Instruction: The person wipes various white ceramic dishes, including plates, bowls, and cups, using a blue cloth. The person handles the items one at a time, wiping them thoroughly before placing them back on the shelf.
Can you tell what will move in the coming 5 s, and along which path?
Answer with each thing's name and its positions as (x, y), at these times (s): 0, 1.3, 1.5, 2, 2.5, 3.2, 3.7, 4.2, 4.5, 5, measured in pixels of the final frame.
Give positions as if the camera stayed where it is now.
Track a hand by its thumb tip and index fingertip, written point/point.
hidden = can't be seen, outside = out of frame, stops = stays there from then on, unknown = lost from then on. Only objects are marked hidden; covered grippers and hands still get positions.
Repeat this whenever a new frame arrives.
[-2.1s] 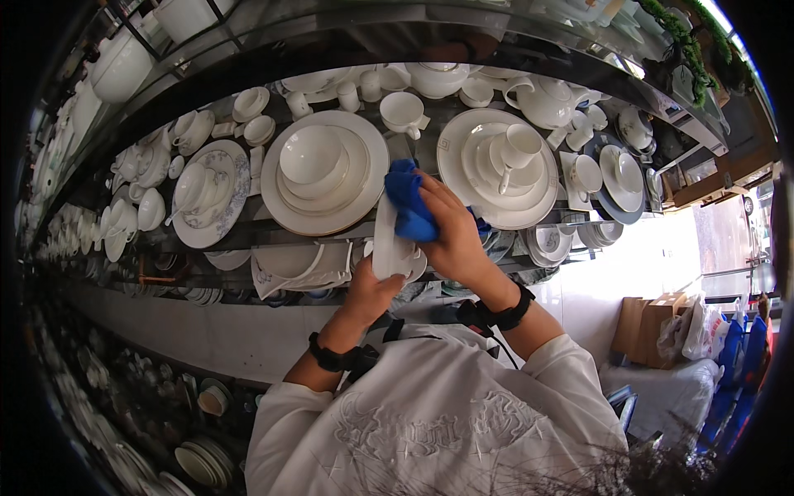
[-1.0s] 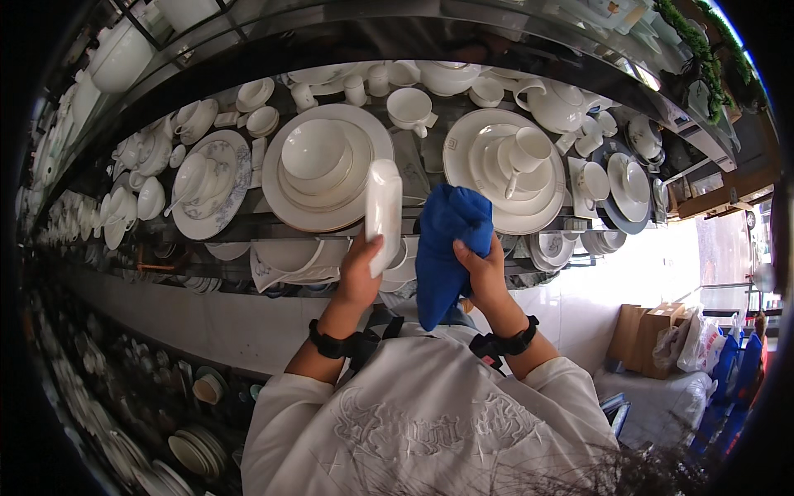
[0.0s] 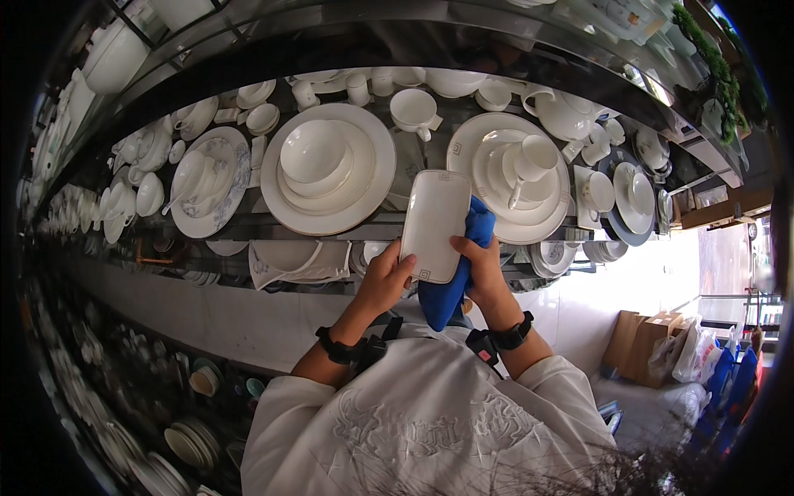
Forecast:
blue cloth: (457, 267) (491, 265) (558, 258) (568, 213) (542, 212) (456, 223) (481, 253) (414, 254) (347, 229) (301, 276)
white rectangular dish: (435, 226) (418, 186) stops
white cup: (535, 157) (535, 157) (535, 157) (528, 156) (468, 167) (419, 176) stops
white bowl: (314, 153) (314, 153) (314, 153) (314, 153) (314, 153) (314, 153) (314, 153) (311, 154) (292, 210) (260, 246)
left hand: (413, 254)/(415, 237) (405, 216)/(390, 198) (409, 218)/(393, 195) (511, 176)/(514, 155) (475, 182)/(476, 168) (416, 200)/(414, 187) (337, 190)/(306, 151) (322, 190)/(301, 180) (299, 246)/(280, 210) (287, 282)/(261, 225)
right hand: (451, 240)/(452, 217) (491, 278)/(489, 236) (574, 261)/(560, 218) (592, 198)/(571, 178) (566, 198)/(538, 173) (471, 202)/(458, 185) (494, 243)/(482, 207) (418, 248)/(424, 208) (335, 219)/(354, 188) (279, 270)/(285, 235)

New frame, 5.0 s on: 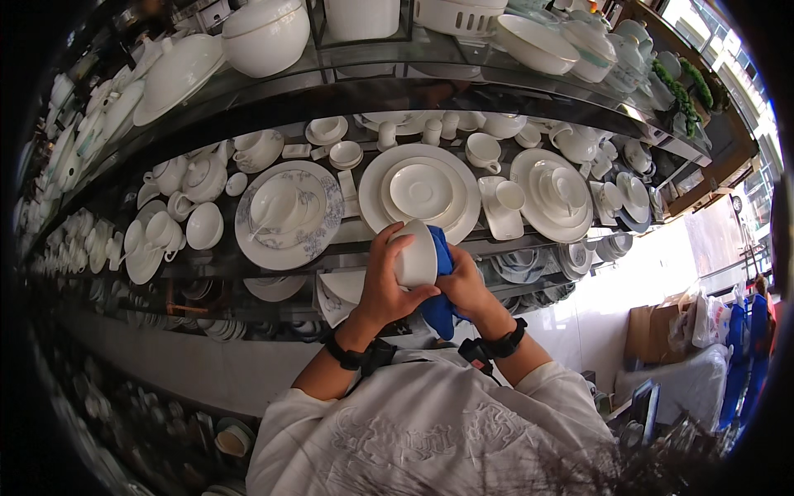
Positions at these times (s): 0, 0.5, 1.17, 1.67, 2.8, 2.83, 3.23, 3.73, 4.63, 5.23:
blue cloth: (439, 283) (449, 280) (469, 281) (426, 292) (451, 261) (450, 264) (453, 263) (454, 273) (594, 230) (590, 214)
white bowl: (416, 254) (405, 295) (407, 312) (419, 329) (416, 277) (416, 276) (422, 274) (415, 246) (554, 184) (556, 179)
left hand: (438, 286)/(411, 236) (380, 262)/(415, 260) (384, 299)/(391, 263) (418, 335)/(403, 272) (404, 289)/(397, 262) (404, 287)/(397, 260) (402, 274)/(398, 256) (404, 257)/(398, 244) (543, 188)/(537, 187) (546, 184)/(531, 173)
right hand: (419, 280)/(414, 251) (431, 318)/(413, 308) (471, 297)/(464, 261) (439, 316)/(428, 287) (440, 273)/(444, 232) (439, 276)/(443, 234) (441, 273)/(447, 233) (439, 275)/(448, 235) (605, 224)/(596, 199) (599, 201)/(590, 190)

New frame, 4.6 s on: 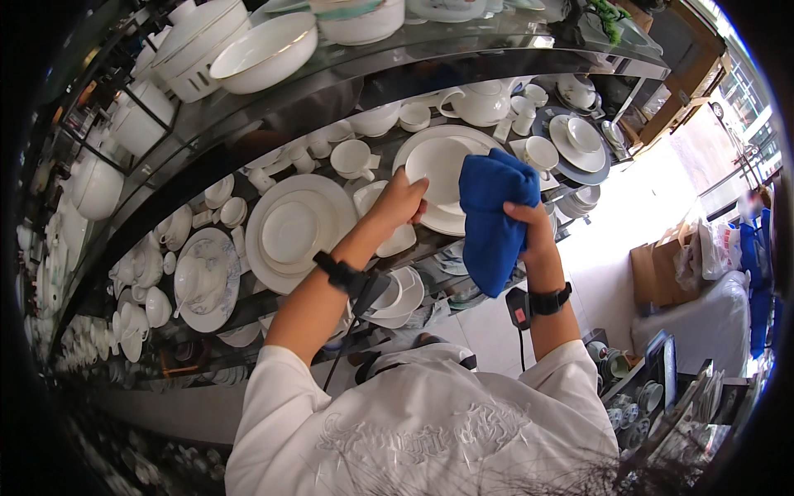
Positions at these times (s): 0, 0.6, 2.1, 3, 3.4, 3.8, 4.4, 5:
blue cloth: (496, 217) (503, 190) (403, 290) (319, 282) (327, 282) (323, 300) (298, 302) (303, 301)
white bowl: (438, 171) (456, 157) (466, 157) stops
white saucer: (290, 232) (290, 232) (298, 229) (309, 286) (308, 303) (283, 300) (271, 310) (254, 328)
left hand: (426, 181)/(425, 179) (446, 168)/(430, 158) (280, 240)/(265, 236) (318, 311)/(298, 263) (309, 322)/(289, 272) (280, 321)/(267, 284) (286, 360)/(261, 303) (258, 348)/(257, 315)
right hand: (505, 208)/(496, 174) (509, 172)/(500, 159) (404, 286)/(404, 250) (324, 299)/(303, 275) (325, 297)/(305, 275) (335, 318)/(309, 304) (281, 339)/(283, 275) (289, 310)/(292, 273)

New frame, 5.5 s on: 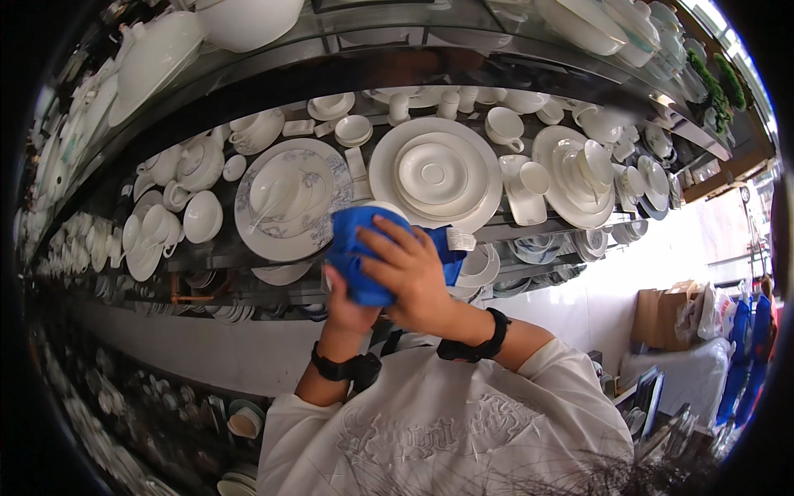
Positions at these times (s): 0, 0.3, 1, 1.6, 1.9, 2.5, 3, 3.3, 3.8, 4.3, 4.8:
blue cloth: (378, 254) (388, 241) (514, 242) (578, 230) (572, 220) (572, 216) (549, 239) (476, 223) (473, 210) (435, 219) (437, 230)
white saucer: (370, 246) (355, 234) (480, 210) (528, 178) (517, 172) (520, 172) (531, 171) stops
white saucer: (432, 174) (432, 174) (432, 174) (432, 174) (432, 174) (432, 174) (432, 174) (427, 175) (421, 175) (434, 199) (436, 203)
left hand: (317, 269)/(364, 234) (321, 245)/(353, 222) (485, 245)/(472, 206) (543, 205)/(545, 186) (533, 198)/(536, 182) (540, 200)/(537, 180) (406, 187)/(388, 172) (403, 187)/(386, 185) (402, 198)/(395, 174) (429, 249)/(413, 197) (399, 250)/(400, 203)
right hand: (383, 290)/(362, 262) (396, 271)/(382, 247) (504, 265)/(512, 229) (584, 222)/(575, 205) (574, 215)/(570, 197) (573, 212)/(570, 194) (557, 235)/(548, 206) (484, 201)/(474, 187) (477, 193)/(472, 177) (435, 239)/(423, 207) (432, 254)/(412, 227)

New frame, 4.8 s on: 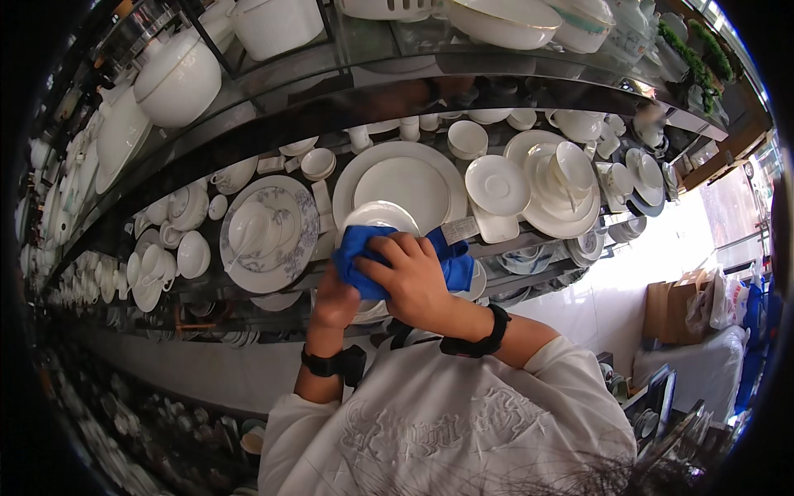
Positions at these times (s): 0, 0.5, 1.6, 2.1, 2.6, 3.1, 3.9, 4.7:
blue cloth: (387, 260) (418, 233) (394, 251) (399, 275) (457, 255) (556, 235) (557, 244) (521, 253)
white saucer: (378, 236) (381, 261) (380, 275) (354, 260) (433, 258) (502, 184) stops
left hand: (350, 282)/(354, 235) (387, 295)/(374, 241) (346, 295)/(372, 252) (300, 282)/(343, 245) (446, 305)/(436, 241) (498, 220)/(498, 156) (507, 220)/(502, 162) (373, 219)/(350, 195)
right hand: (385, 284)/(360, 260) (406, 246)/(417, 203) (398, 281)/(389, 238) (402, 303)/(391, 283) (451, 256)/(448, 228) (573, 223)/(562, 205) (568, 232)/(561, 216) (513, 272)/(517, 228)

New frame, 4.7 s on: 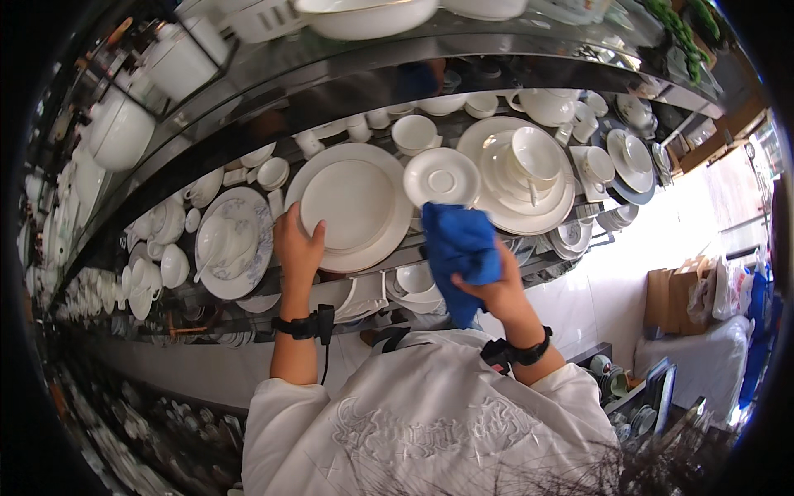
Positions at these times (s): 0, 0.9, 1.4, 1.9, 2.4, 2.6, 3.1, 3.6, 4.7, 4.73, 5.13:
blue cloth: (460, 257) (380, 255) (301, 266) (305, 279) (296, 280) (316, 302) (345, 240) (376, 270) (311, 309) (312, 307) (302, 295)
white deep plate: (346, 206) (334, 207) (306, 237) (316, 254) (292, 258) (276, 260) (320, 276) (298, 281) (274, 275) (270, 274) (275, 266)
left hand: (324, 223)/(300, 202) (312, 218)/(302, 200) (318, 297)/(307, 256) (324, 316)/(311, 271) (274, 311)/(298, 268) (264, 298)/(279, 270) (329, 317)/(330, 282) (274, 343)/(276, 278) (254, 326)/(282, 280) (253, 321)/(280, 279) (249, 296)/(277, 268)
right hand: (451, 278)/(456, 229) (372, 253)/(376, 217) (309, 288)/(281, 254) (310, 297)/(279, 278) (302, 299)/(274, 279) (322, 317)/(293, 308) (329, 261)/(337, 204) (352, 272)/(346, 223) (327, 339)/(298, 335) (329, 338)/(301, 333) (320, 325)/(283, 313)

